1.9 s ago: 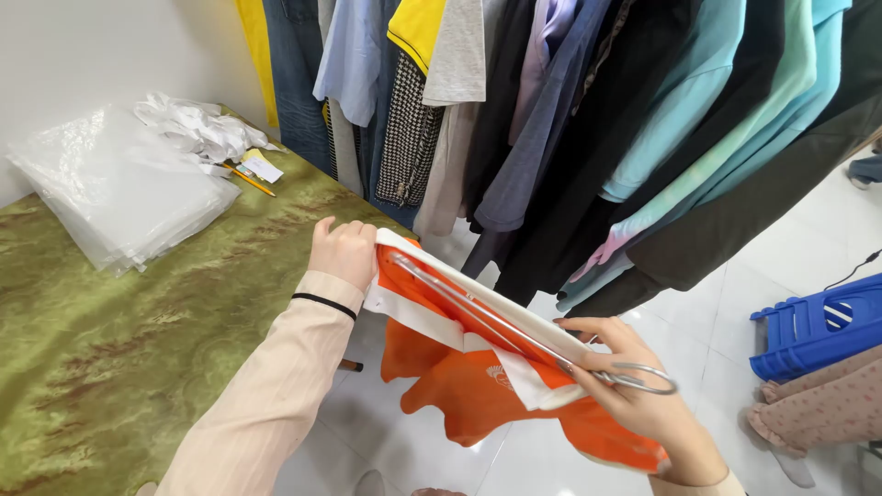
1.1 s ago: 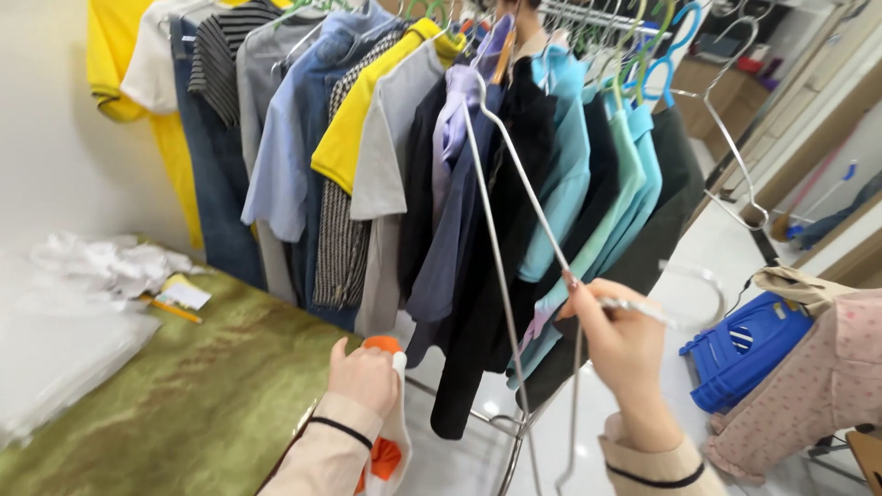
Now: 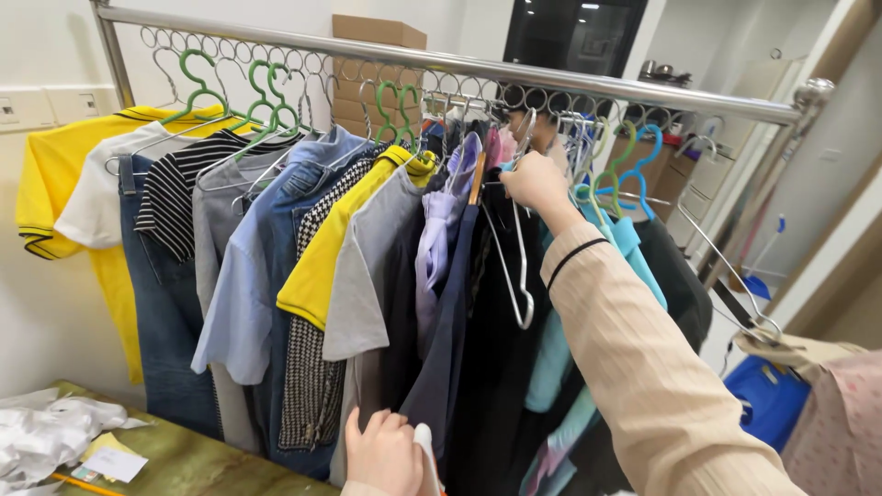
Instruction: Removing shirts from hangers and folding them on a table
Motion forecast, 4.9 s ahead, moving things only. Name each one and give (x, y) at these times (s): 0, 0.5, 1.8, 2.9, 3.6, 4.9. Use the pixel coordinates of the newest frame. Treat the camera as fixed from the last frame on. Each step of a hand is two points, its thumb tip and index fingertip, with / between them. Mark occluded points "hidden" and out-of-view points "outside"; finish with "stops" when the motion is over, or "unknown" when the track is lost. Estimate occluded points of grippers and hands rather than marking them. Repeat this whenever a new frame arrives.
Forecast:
orange polo shirt with white collar: (427, 466) (411, 425) outside outside outside outside
silver metal wire hanger: (515, 227) (500, 193) (474, 290) hidden hidden hidden
left hand: (415, 443)/(411, 446) (404, 423)/(401, 416) outside outside unknown
right hand: (507, 177)/(518, 192) (507, 146)/(512, 147) outside outside outside outside

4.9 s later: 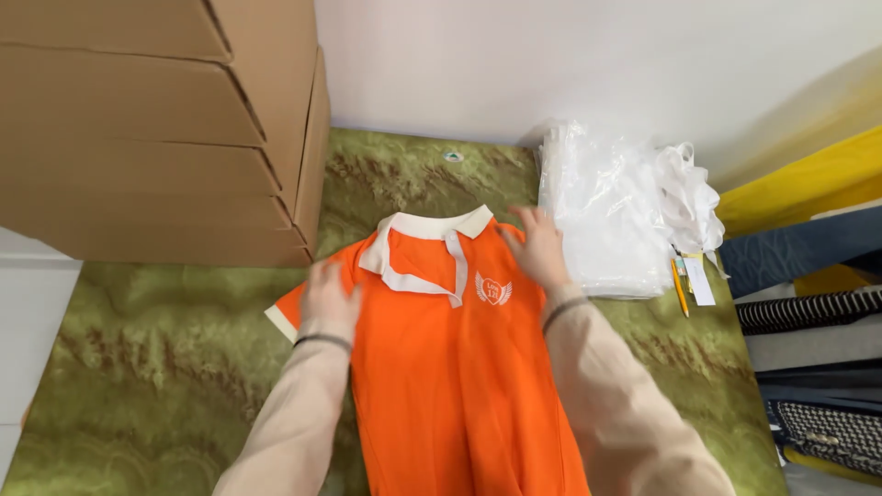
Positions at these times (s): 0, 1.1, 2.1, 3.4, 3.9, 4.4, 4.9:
orange polo shirt with white collar: (448, 358) (432, 358) (426, 370) (376, 354) (398, 352) (442, 322) (462, 248)
left hand: (357, 289)/(340, 268) (338, 325)/(313, 301) (341, 333)/(312, 307) (263, 335)/(265, 324) (282, 340)/(260, 328) (355, 263)/(350, 255) (419, 252)/(411, 241)
right hand: (505, 232)/(510, 211) (544, 299)/(544, 304) (527, 293)/(527, 296) (260, 369)/(250, 349) (402, 279)/(420, 263) (472, 224)/(478, 228) (497, 216)/(503, 202)

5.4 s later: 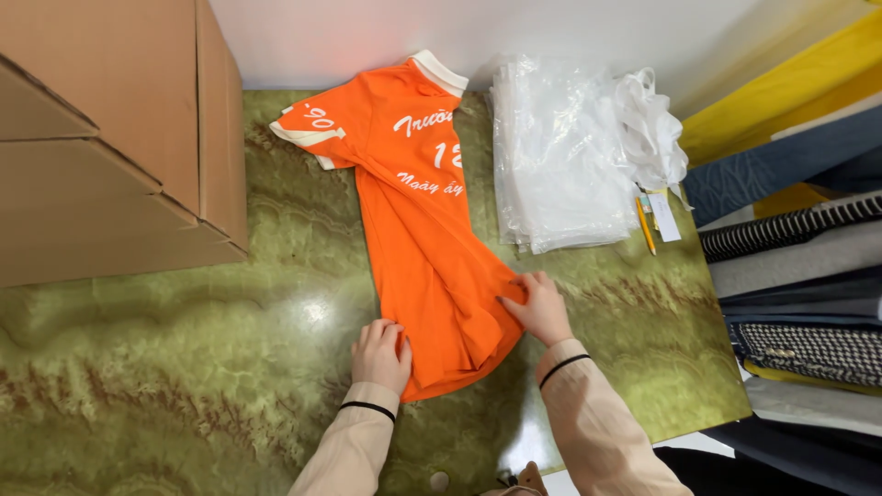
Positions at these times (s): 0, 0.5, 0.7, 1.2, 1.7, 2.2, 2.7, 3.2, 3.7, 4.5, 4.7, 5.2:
orange polo shirt with white collar: (420, 234) (423, 244) (424, 246) (418, 246) (404, 241) (391, 244) (349, 318) (347, 338) (329, 368) (352, 369) (355, 374) (384, 352)
left hand: (405, 344)/(401, 334) (402, 367)/(394, 335) (400, 369)/(393, 337) (400, 308)/(409, 323) (375, 327)/(370, 335) (339, 342)/(335, 360) (223, 403)/(198, 410) (217, 467)/(216, 472) (248, 414)/(213, 404) (265, 373)/(257, 376) (269, 363)/(263, 366) (379, 299)/(349, 287)
right hand: (504, 303)/(514, 285) (504, 306)/(512, 309) (505, 306)/(512, 311) (437, 359)/(437, 353) (421, 344)/(420, 335) (429, 276)/(433, 281) (384, 363)/(401, 381) (375, 409)/(384, 423) (442, 268)/(461, 233) (501, 299)/(506, 291) (516, 319)/(521, 314) (468, 280)/(473, 258)

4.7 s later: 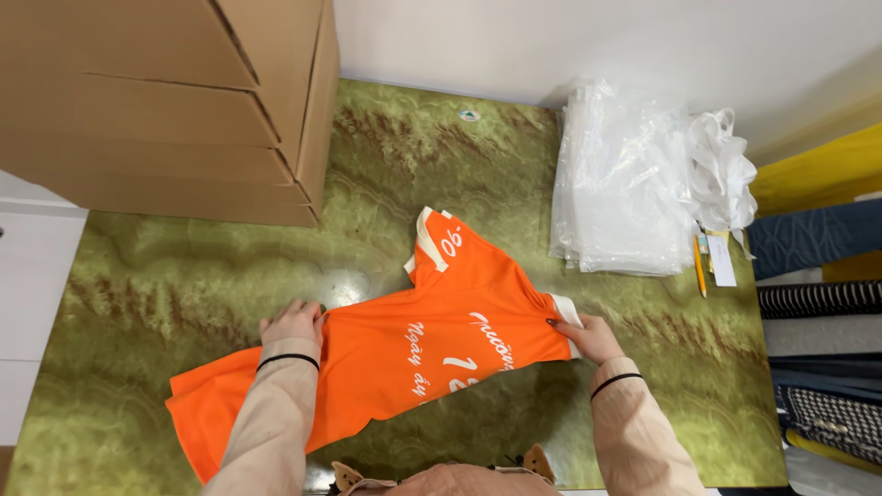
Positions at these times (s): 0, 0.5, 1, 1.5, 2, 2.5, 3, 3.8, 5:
orange polo shirt with white collar: (393, 347) (425, 330) (431, 328) (427, 330) (381, 336) (370, 348) (372, 348) (367, 343) (356, 347)
left hand: (319, 320)/(314, 321) (430, 279)/(404, 264) (412, 263)/(398, 262) (424, 266)/(408, 259) (419, 367)/(440, 344) (456, 344)/(459, 307) (472, 351)/(479, 313) (479, 326)/(488, 298) (461, 318)/(463, 279)
right hand: (553, 329)/(558, 325) (515, 280)/(523, 260) (499, 264)/(505, 247) (455, 234)/(461, 226) (531, 338)/(521, 333) (472, 338)/(476, 304) (558, 313)/(581, 312) (524, 300)/(528, 296) (476, 321)/(492, 303)

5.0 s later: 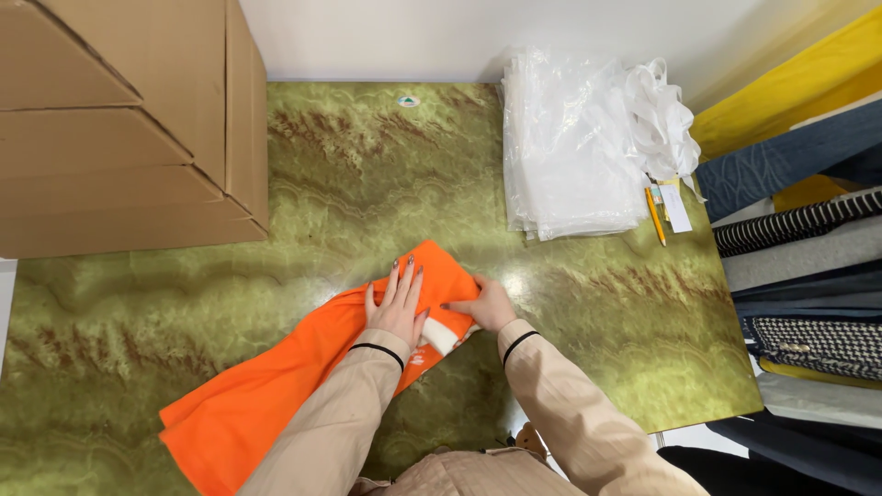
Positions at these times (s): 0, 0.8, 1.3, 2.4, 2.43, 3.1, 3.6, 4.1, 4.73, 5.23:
orange polo shirt with white collar: (324, 358) (369, 337) (343, 342) (372, 323) (372, 323) (368, 300) (372, 339) (379, 338) (389, 226) (332, 119)
left hand: (427, 311)/(422, 272) (360, 329)/(358, 329) (397, 337)/(388, 305) (384, 335)/(372, 299) (384, 336)/(371, 300) (373, 339)/(346, 307) (346, 344)/(320, 314) (370, 343)/(335, 300) (334, 299)/(306, 273) (336, 299)/(307, 269)
right hand: (443, 311)/(458, 290) (390, 353)/(397, 314) (418, 306)/(436, 273) (399, 317)/(406, 291) (399, 313)/(408, 281) (388, 298)/(394, 267) (385, 396)/(376, 360) (385, 395)/(385, 320) (383, 290)/(380, 232) (324, 181)/(323, 130)

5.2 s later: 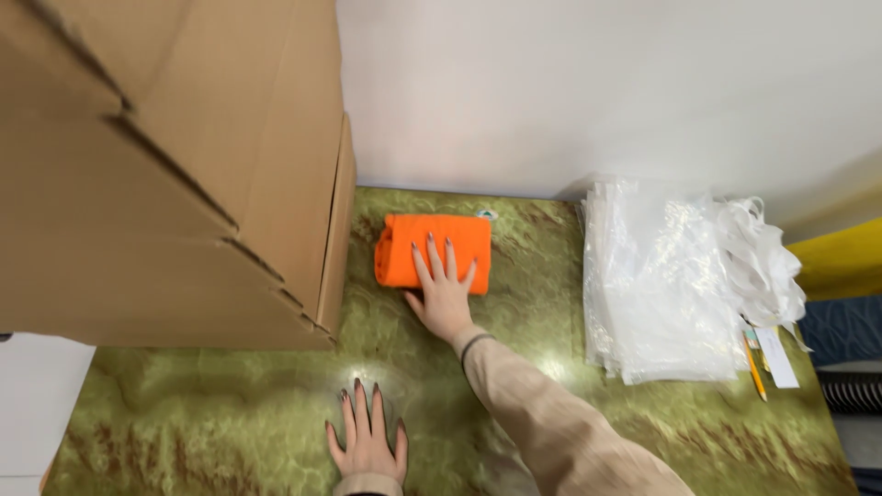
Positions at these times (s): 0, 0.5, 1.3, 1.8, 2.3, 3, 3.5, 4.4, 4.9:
orange polo shirt with white collar: (434, 252) (409, 200) (468, 232) hidden hidden hidden hidden hidden hidden
right hand: (405, 296)/(414, 249) (398, 270)/(409, 226) outside/(570, 479) outside outside unknown

